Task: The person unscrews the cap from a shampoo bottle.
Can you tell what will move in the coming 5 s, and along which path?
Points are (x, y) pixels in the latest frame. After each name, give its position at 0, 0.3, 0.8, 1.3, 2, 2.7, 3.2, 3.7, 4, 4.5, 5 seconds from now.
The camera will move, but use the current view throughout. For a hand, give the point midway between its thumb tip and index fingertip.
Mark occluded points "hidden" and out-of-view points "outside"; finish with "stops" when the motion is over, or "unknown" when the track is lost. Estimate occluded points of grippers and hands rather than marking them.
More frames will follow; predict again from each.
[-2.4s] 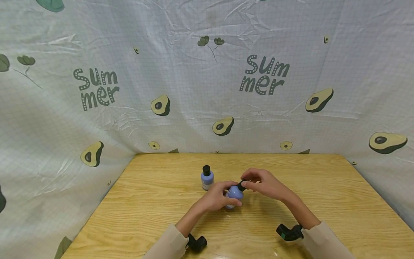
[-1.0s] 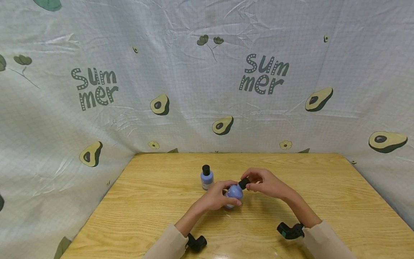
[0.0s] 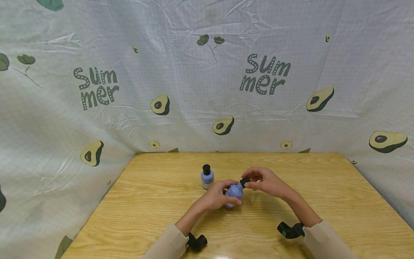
blue shampoo bottle: (234, 196) (233, 196) (234, 196) (234, 196) (235, 188) (241, 171) (243, 167) stops
black bottle cap: (245, 182) (245, 183) (249, 180) (254, 176) (259, 174) stops
left hand: (238, 192) (238, 193) (238, 193) (237, 192) (237, 182) (241, 166) (244, 162) (243, 162) (243, 162) (242, 163) (235, 168)
right hand: (241, 182) (241, 183) (244, 181) (250, 177) (255, 175) (258, 174) stops

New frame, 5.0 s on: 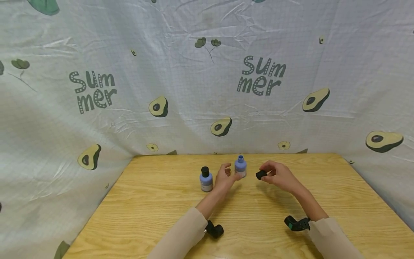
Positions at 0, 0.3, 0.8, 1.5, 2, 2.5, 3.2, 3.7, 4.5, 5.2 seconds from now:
blue shampoo bottle with black cap: (206, 180) (206, 180) (206, 180) (206, 180) (206, 180) (206, 180) (206, 180) (206, 181) (212, 188) (225, 192)
left hand: (234, 169) (233, 175) (227, 179) (197, 163) (202, 172) (204, 176) (206, 178) (206, 178) (213, 184) (227, 191)
right hand: (258, 174) (256, 173) (256, 171) (255, 169) (254, 170) (253, 171) (258, 171) (257, 173) (246, 181) (236, 183)

